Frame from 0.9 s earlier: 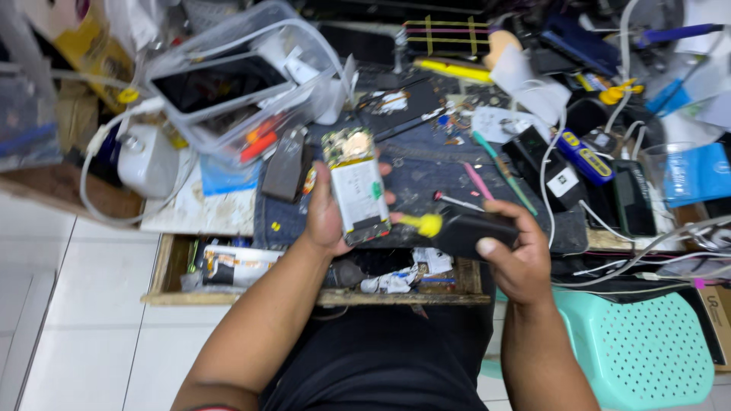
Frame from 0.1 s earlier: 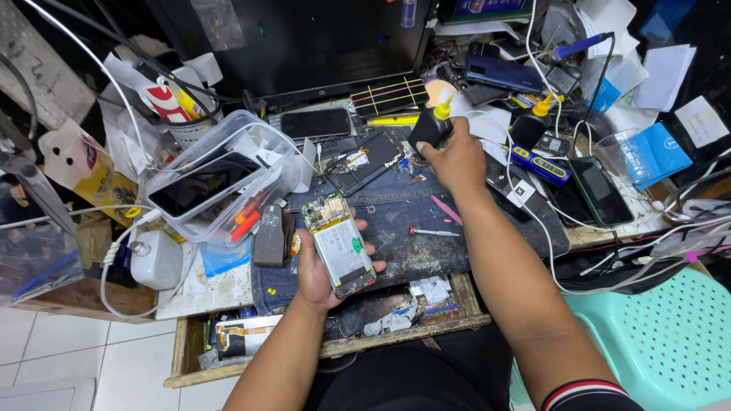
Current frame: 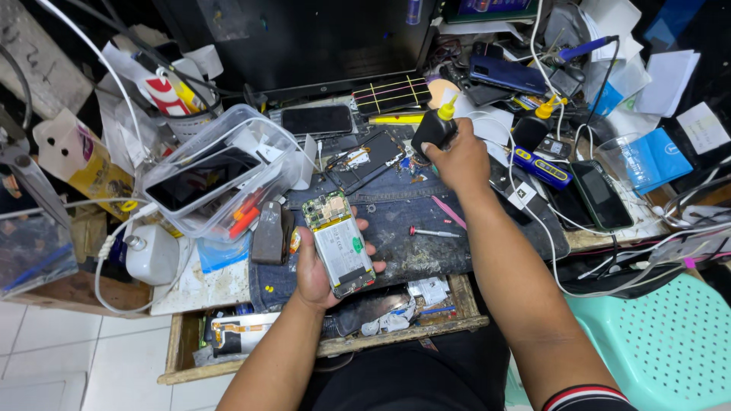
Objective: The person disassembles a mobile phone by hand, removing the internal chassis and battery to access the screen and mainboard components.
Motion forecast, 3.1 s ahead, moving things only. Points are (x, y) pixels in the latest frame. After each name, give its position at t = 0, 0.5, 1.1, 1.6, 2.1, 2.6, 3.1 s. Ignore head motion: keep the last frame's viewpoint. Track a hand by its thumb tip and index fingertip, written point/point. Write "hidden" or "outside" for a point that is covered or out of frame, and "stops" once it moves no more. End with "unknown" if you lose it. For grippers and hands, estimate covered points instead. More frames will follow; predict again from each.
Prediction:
opened phone with exposed battery and mainboard: (338, 243) (340, 244) (339, 240) (342, 248) (358, 273) (382, 355) (400, 371)
black squeeze bottle with yellow nozzle: (435, 129) (436, 138) (585, 139) (570, 144) (557, 145) stops
left hand: (296, 228)/(353, 209) (299, 228)/(355, 209) (300, 224)/(356, 207) (299, 233)/(359, 215) (326, 271)/(375, 253) (393, 378)/(399, 325) outside/(424, 339)
right hand: (423, 148)/(454, 126) (426, 149)/(451, 133) (568, 139)/(601, 142) (574, 165)/(586, 153) (366, 291)/(389, 277) (405, 362)/(416, 353) (421, 375)/(425, 361)

